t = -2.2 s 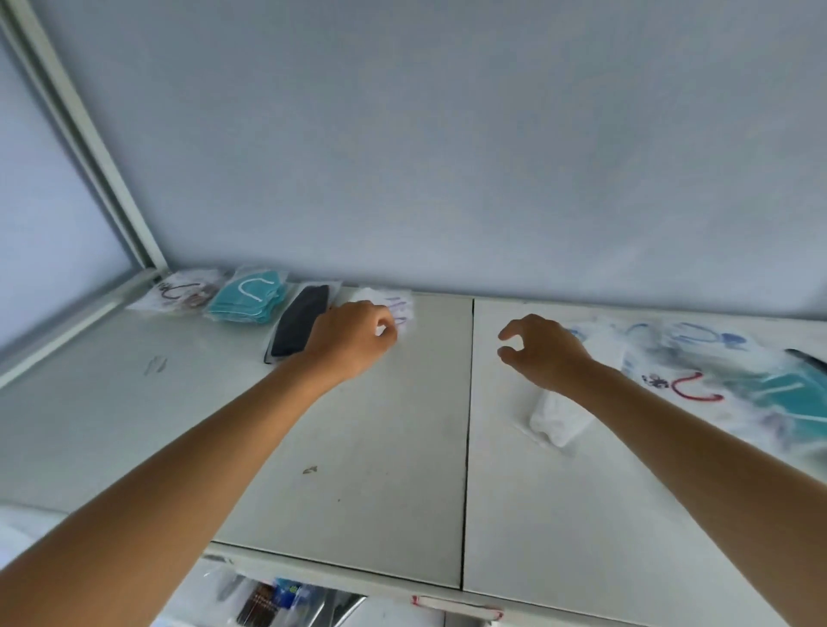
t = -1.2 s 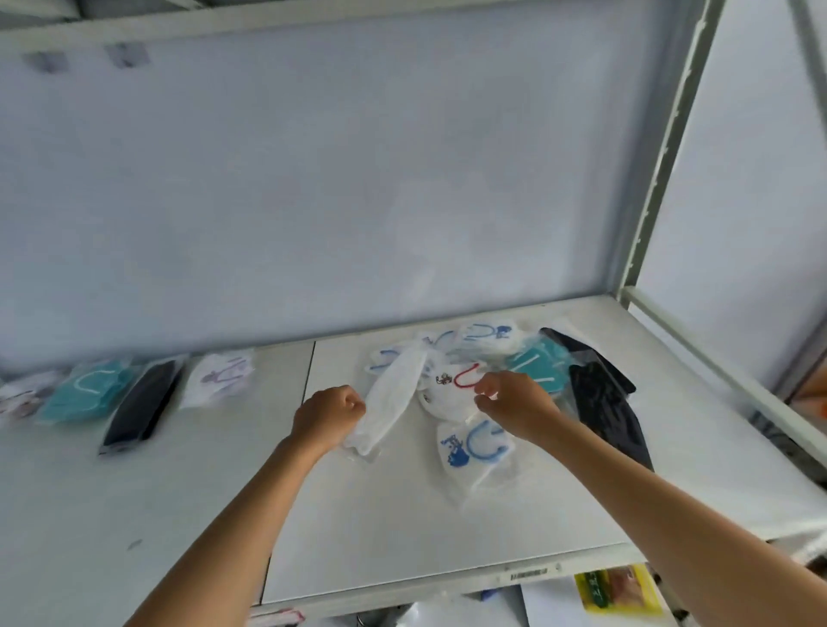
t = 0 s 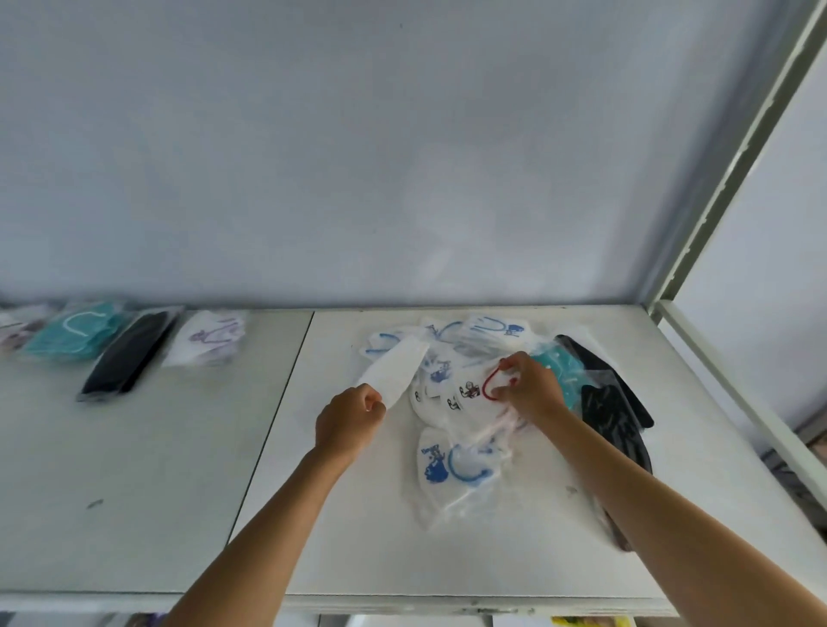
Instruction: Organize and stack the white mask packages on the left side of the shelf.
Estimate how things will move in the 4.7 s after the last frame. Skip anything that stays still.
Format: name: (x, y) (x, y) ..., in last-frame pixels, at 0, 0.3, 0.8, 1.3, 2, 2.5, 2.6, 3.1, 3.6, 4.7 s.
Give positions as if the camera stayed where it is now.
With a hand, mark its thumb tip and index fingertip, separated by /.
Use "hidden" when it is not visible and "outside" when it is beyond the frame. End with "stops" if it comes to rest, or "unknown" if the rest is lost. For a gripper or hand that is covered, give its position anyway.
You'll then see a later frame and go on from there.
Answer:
white mask packs with red loops: (476, 394) (503, 395) (498, 406) (500, 380) (330, 362) (338, 369) (335, 372) (389, 374) (385, 380) (19, 449)
left hand: (373, 401)/(378, 398) (409, 391)/(412, 404) (467, 404)/(458, 382) (452, 362)/(466, 375) (309, 359)/(305, 354) (319, 366)/(315, 362) (315, 369)/(312, 365) (386, 357)/(387, 351) (366, 368)/(366, 358) outside
right hand: (493, 392)/(501, 369) (516, 399)/(536, 364) (510, 412)/(520, 391) (509, 391)/(525, 355) (461, 383)/(463, 376) (434, 399)/(443, 396) (444, 391)/(451, 403) (411, 385)/(405, 373) (417, 377)/(431, 345) (33, 462)/(45, 451)

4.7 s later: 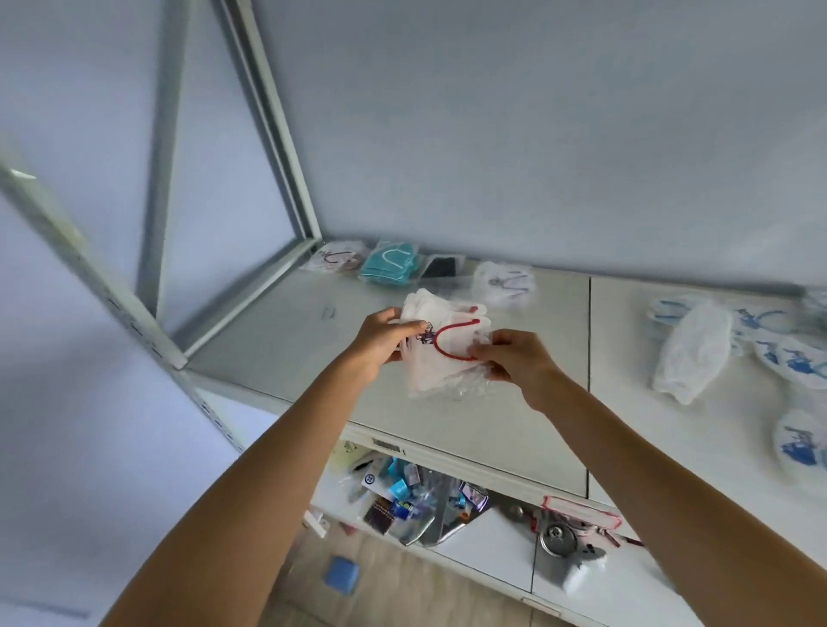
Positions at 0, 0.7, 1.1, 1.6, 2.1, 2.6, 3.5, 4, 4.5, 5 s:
white mask packs with red loops: (446, 341) (321, 294) (334, 252) (343, 255) stops
stack of white mask packs with blue loops: hidden hidden hidden hidden hidden hidden outside outside (726, 385) (741, 381)
left hand: (426, 325)/(419, 316) (303, 283)/(303, 279) (320, 243)/(314, 242) (332, 228)/(334, 222) (463, 297)/(457, 305) (627, 352)/(614, 346) (785, 403)/(762, 404) outside (708, 377)/(714, 371) (731, 367)/(729, 360)
right hand: (467, 353)/(477, 347) (321, 295)/(332, 292) (330, 247)/(346, 239) (368, 246)/(376, 234) (542, 303)/(553, 286) (724, 384)/(728, 359) outside outside outside outside

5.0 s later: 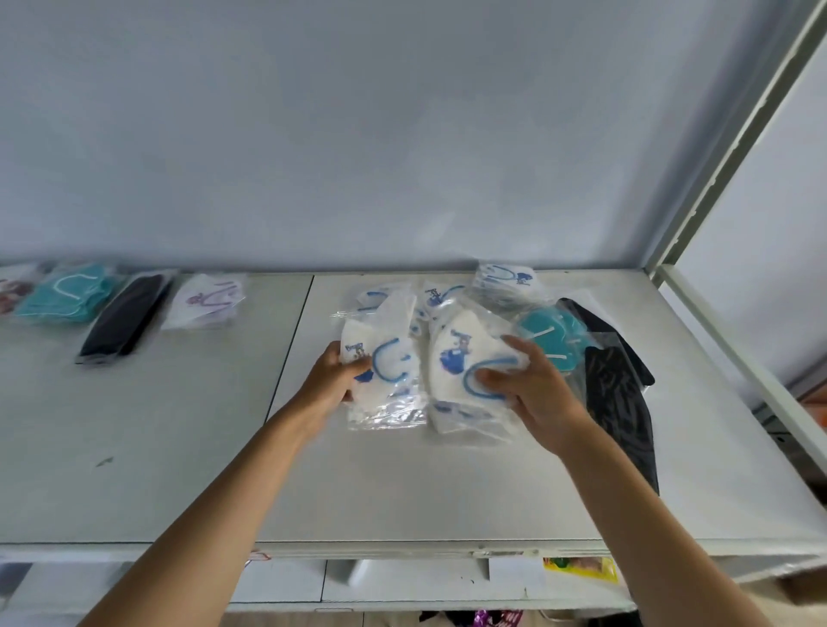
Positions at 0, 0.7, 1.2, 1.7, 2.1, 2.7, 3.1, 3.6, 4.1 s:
stack of white mask packs with blue loops: (384, 368) (347, 375) (389, 382) (341, 368) (342, 376) (388, 358) (401, 344) (403, 350) (386, 345)
white mask pack with blue print: (507, 278) (507, 278) (507, 278) (507, 278) (507, 278) (507, 278) (507, 278) (501, 285) (523, 231)
left hand: (369, 358)/(367, 352) (339, 351)/(328, 354) (373, 338)/(384, 354) (325, 352)/(315, 346) (333, 357)/(318, 353) (366, 322)/(372, 332) (379, 318)/(368, 320) (382, 328)/(371, 329) (367, 319)/(357, 323)
right hand: (470, 381)/(485, 343) (458, 401)/(496, 386) (446, 380)/(486, 341) (455, 328)/(498, 307) (443, 340)/(472, 315) (449, 338)/(447, 335) (509, 265)/(515, 270) (505, 284)/(532, 279) (527, 233)/(543, 220)

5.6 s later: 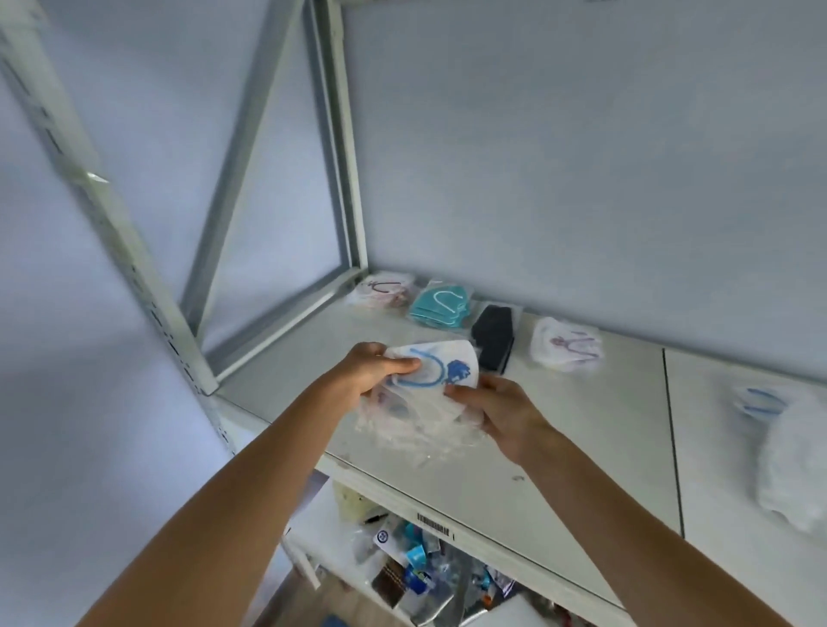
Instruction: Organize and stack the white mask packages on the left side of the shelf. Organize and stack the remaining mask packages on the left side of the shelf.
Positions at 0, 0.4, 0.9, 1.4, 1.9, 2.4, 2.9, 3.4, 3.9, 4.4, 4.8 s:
stack of white mask packs with blue loops: (416, 416) (334, 386) (324, 346) (331, 335) stops
white mask pack with blue print: (430, 375) (348, 354) (336, 324) stops
left hand: (421, 363)/(405, 367) (347, 342)/(323, 343) (336, 319)/(320, 309) (374, 314)/(375, 304) (577, 416)/(560, 391) (795, 507)/(753, 470) outside outside outside outside outside
right hand: (442, 396)/(447, 385) (355, 375)/(371, 363) (335, 336)/(367, 321) (406, 337)/(424, 329) (677, 448)/(685, 428) outside outside outside outside outside outside

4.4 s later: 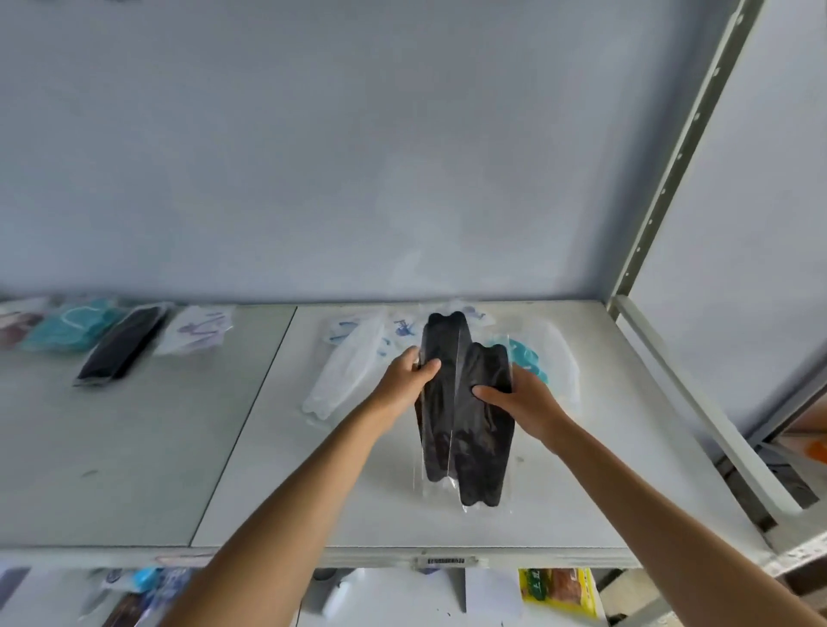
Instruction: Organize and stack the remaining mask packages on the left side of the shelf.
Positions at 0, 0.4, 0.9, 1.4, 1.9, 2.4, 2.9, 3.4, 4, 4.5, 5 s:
long black mask packs: (465, 408) (414, 401) (281, 410) (20, 429) (95, 344) (120, 341) stops
long white mask pack: (345, 368) (345, 368) (345, 368) (345, 368) (345, 368) (345, 368) (345, 368) (339, 363) (379, 396) (373, 391) (399, 392)
long white mask pack: (556, 359) (556, 359) (556, 359) (556, 359) (556, 359) (556, 359) (556, 359) (556, 359) (556, 359) (549, 375) (529, 319)
left hand: (439, 354)/(437, 360) (387, 362)/(391, 359) (255, 362)/(251, 368) (7, 379)/(7, 382) (91, 313)/(78, 319) (104, 297)/(101, 293) (268, 333)/(254, 346) (287, 368)/(280, 372) (364, 355)/(362, 353) (360, 348)/(359, 346) (387, 348)/(385, 348)
right hand: (471, 385)/(476, 377) (416, 391)/(430, 365) (277, 439)/(289, 411) (28, 454)/(32, 437) (88, 356)/(119, 339) (136, 342)/(156, 336) (328, 366)/(367, 368) (330, 387)/(358, 367) (555, 365)/(563, 368) (552, 374)/(561, 379) (534, 342)/(541, 324)

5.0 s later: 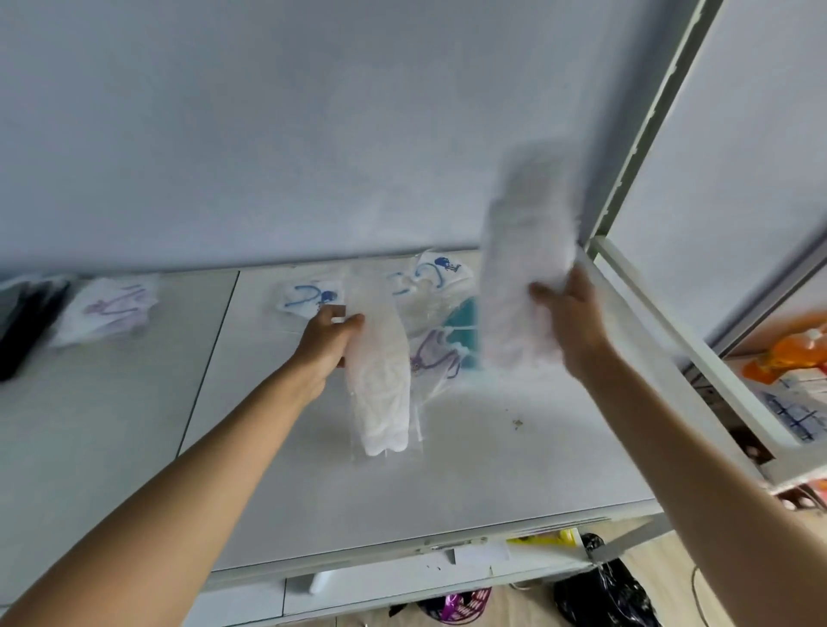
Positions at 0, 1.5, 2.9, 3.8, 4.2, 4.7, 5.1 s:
long white mask pack: (379, 362) (310, 364) outside outside outside hidden hidden
long white mask pack: (527, 265) (316, 353) outside outside outside hidden hidden
left hand: (359, 312)/(357, 312) (320, 312)/(300, 314) outside outside (156, 356)/(170, 338) (210, 339)/(220, 336) (228, 316)/(238, 316)
right hand: (535, 292)/(542, 270) (576, 298)/(588, 301) outside (64, 384)/(100, 352) (297, 351)/(316, 333) (317, 295)/(359, 295) (325, 319)/(356, 299)

